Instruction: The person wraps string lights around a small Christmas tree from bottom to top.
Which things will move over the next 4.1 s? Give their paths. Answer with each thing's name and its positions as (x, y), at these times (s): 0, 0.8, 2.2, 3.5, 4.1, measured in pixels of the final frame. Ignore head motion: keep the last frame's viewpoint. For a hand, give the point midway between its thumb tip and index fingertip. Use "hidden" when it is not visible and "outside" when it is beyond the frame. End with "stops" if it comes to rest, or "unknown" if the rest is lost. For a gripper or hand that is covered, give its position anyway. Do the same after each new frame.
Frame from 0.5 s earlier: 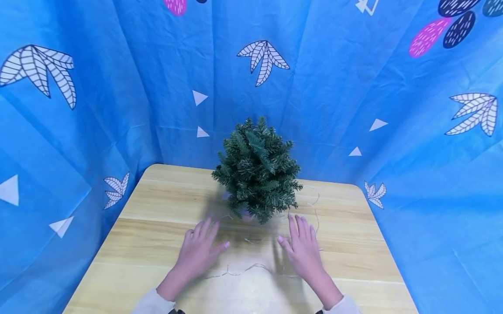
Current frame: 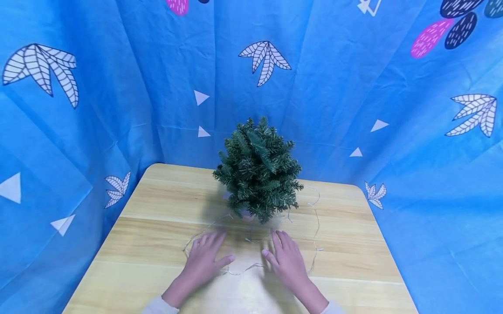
white string lights: (256, 264) (252, 266) (265, 251) (275, 235) (279, 232)
left hand: (226, 245) (228, 266) (226, 270) (212, 254) (209, 257)
right hand: (265, 241) (255, 268) (273, 251) (310, 231) (325, 225)

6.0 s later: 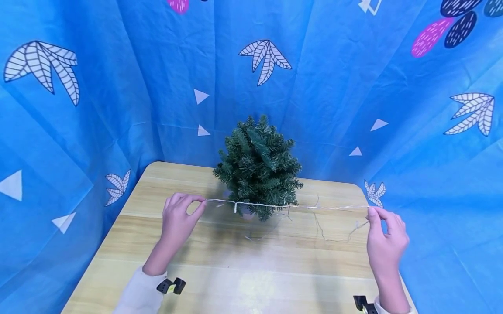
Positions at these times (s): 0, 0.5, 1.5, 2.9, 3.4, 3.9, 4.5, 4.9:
white string lights: (291, 206) (294, 199) (296, 202) (313, 217) (319, 215) (319, 216) (319, 211) (320, 207)
left hand: (201, 203) (210, 189) (222, 184) (297, 212) (316, 211) (316, 215) (310, 215) (306, 215)
right hand: (369, 209) (373, 207) (386, 206) (336, 217) (324, 220) (321, 218) (326, 212) (333, 202)

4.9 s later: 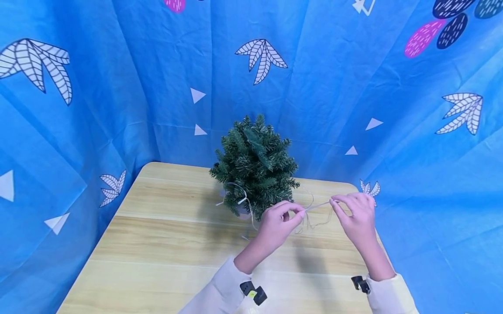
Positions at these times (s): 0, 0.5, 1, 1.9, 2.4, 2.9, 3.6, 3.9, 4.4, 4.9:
white string lights: (317, 206) (318, 201) (321, 196) (322, 182) (322, 180) (313, 168) (328, 143) (341, 143) (349, 147) (346, 146)
left hand: (302, 214) (300, 215) (299, 218) (298, 219) (296, 216) (296, 209) (335, 161) (340, 141) (349, 143) (345, 143)
right hand: (329, 200) (335, 190) (340, 175) (349, 138) (356, 127) (351, 123) (340, 136) (343, 141) (348, 143) (347, 144)

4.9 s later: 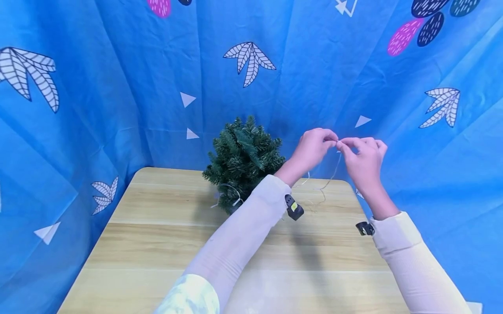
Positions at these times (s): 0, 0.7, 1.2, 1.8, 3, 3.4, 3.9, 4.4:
white string lights: (336, 144) (343, 134) (343, 133) (336, 137) (317, 134) (306, 134) (289, 135) (281, 142)
left hand: (335, 141) (339, 129) (338, 112) (328, 99) (300, 91) (285, 93) (265, 96) (251, 102)
right hand: (337, 142) (340, 141) (337, 152) (333, 162) (321, 173) (318, 176) (308, 182) (306, 184)

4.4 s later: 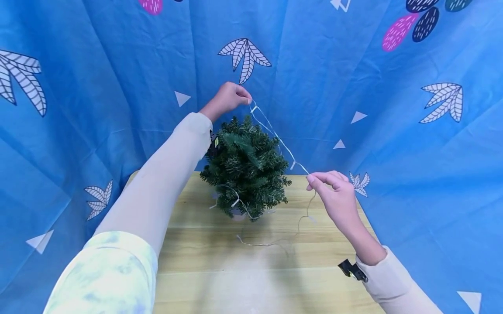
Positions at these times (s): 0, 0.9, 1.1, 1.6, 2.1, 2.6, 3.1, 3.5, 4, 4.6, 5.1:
white string lights: (279, 140) (279, 154) (281, 158) (284, 142) (289, 132) (280, 123) (277, 114) (276, 110) (259, 119) (254, 123) (251, 127)
left hand: (248, 100) (245, 99) (259, 103) (286, 128) (282, 133) (268, 108) (263, 77) (260, 58) (229, 58) (210, 65) (188, 71)
right hand: (305, 181) (298, 176) (298, 173) (295, 151) (290, 138) (286, 146) (285, 157) (283, 164) (281, 176) (290, 185) (305, 185)

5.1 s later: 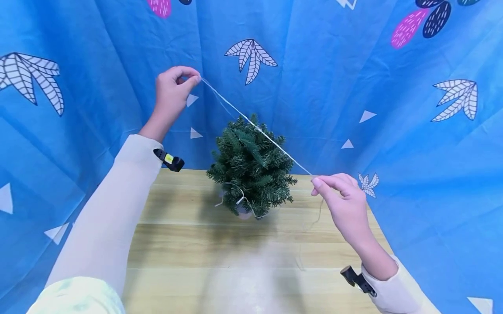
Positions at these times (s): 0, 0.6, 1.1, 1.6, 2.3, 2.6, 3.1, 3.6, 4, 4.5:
white string lights: (256, 127) (241, 139) (242, 141) (249, 161) (249, 177) (256, 175) (258, 183) (259, 188) stops
left hand: (195, 73) (166, 91) (163, 100) (165, 130) (180, 162) (195, 164) (217, 169) (219, 178) (246, 197) (298, 197)
right hand: (310, 185) (306, 198) (318, 193) (329, 197) (335, 197) (352, 195) (364, 194) (363, 196) (350, 196) (318, 201)

